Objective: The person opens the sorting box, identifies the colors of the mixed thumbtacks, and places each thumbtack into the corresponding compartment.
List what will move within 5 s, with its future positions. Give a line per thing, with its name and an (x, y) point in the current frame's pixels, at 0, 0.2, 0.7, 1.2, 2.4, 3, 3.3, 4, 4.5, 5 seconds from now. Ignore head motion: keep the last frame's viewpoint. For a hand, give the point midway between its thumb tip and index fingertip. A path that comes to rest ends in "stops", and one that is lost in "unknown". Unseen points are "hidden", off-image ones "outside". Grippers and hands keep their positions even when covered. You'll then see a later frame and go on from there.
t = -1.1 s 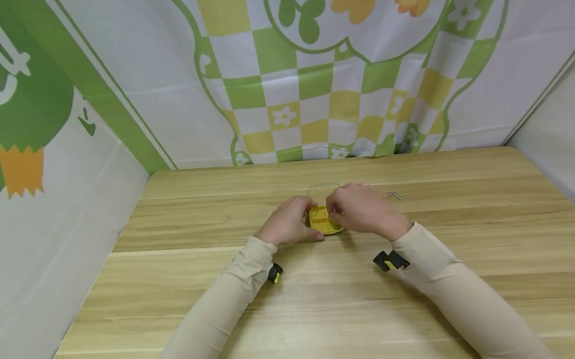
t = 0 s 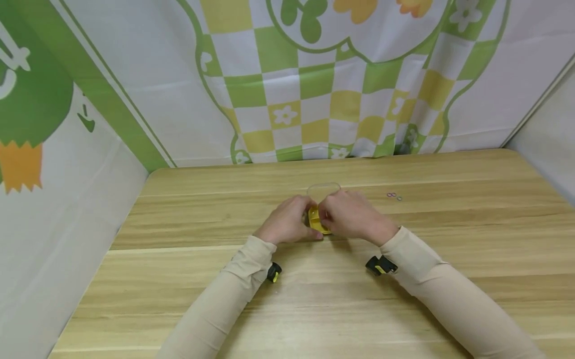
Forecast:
right hand: (318, 222) (318, 221) (317, 222) (323, 216) (372, 187) (384, 194) (390, 196) (392, 198) (393, 198) (383, 197)

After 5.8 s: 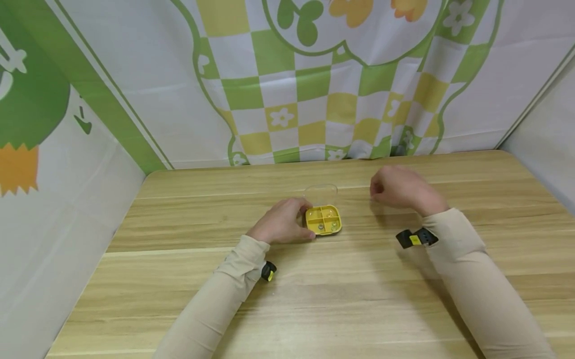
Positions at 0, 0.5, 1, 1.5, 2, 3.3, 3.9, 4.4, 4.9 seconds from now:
silver thumbtack: (373, 199) (362, 203) (347, 212) (334, 220) (325, 225) (322, 229) stops
right hand: (363, 199) (355, 203) (341, 212) (327, 220) (318, 224) (316, 224) (335, 207) (361, 189) (372, 190)

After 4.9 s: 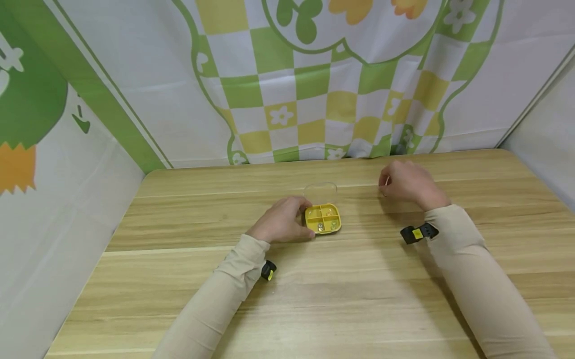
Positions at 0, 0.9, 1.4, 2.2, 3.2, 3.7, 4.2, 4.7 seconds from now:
rose-gold thumbtack: hidden (385, 195) (385, 195) (374, 194) (355, 198) (346, 200) (338, 204) (327, 208)
right hand: (372, 189) (376, 192) (376, 194) (362, 193) (348, 197) (340, 200) (330, 206) (319, 208)

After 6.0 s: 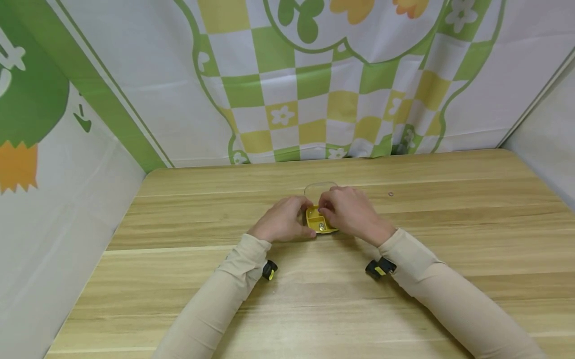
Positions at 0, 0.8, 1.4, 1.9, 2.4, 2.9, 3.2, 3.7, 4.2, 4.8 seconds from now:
right hand: (312, 209) (318, 212) (331, 210) (345, 203) (354, 196) (363, 192) (366, 190) (376, 189) (382, 193) (382, 192)

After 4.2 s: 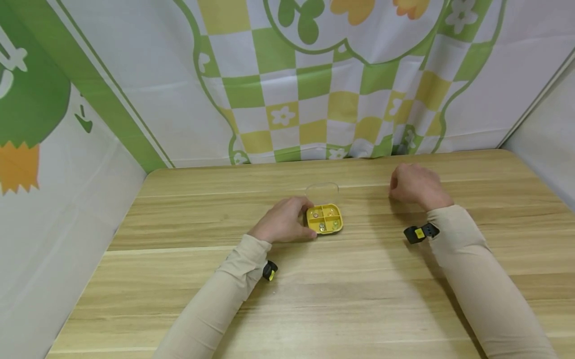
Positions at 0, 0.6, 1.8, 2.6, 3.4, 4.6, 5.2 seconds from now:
rose-gold thumbtack: (391, 195) (391, 195) (383, 195) (365, 199) (350, 203) (327, 210) (321, 212)
right hand: (383, 193) (383, 193) (376, 193) (360, 195) (348, 202) (319, 210) (314, 213)

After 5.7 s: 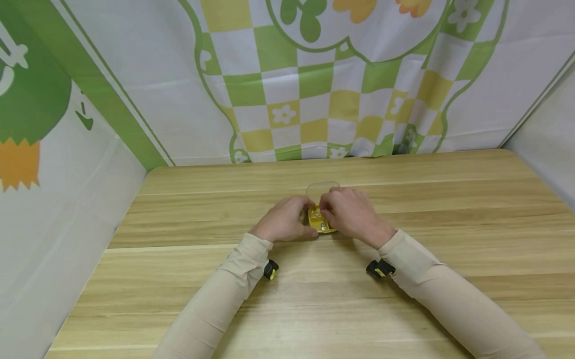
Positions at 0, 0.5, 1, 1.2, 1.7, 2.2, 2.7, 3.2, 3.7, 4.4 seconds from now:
clear hinged lid of yellow sorting box: (322, 192) (322, 192) (322, 192) (322, 192) (324, 193) (324, 192) (324, 193) (325, 201) (327, 209) (325, 214)
right hand: (314, 212) (314, 211) (320, 201) (328, 190) (333, 184) (326, 181) (322, 182) (319, 195) (320, 208) (322, 212)

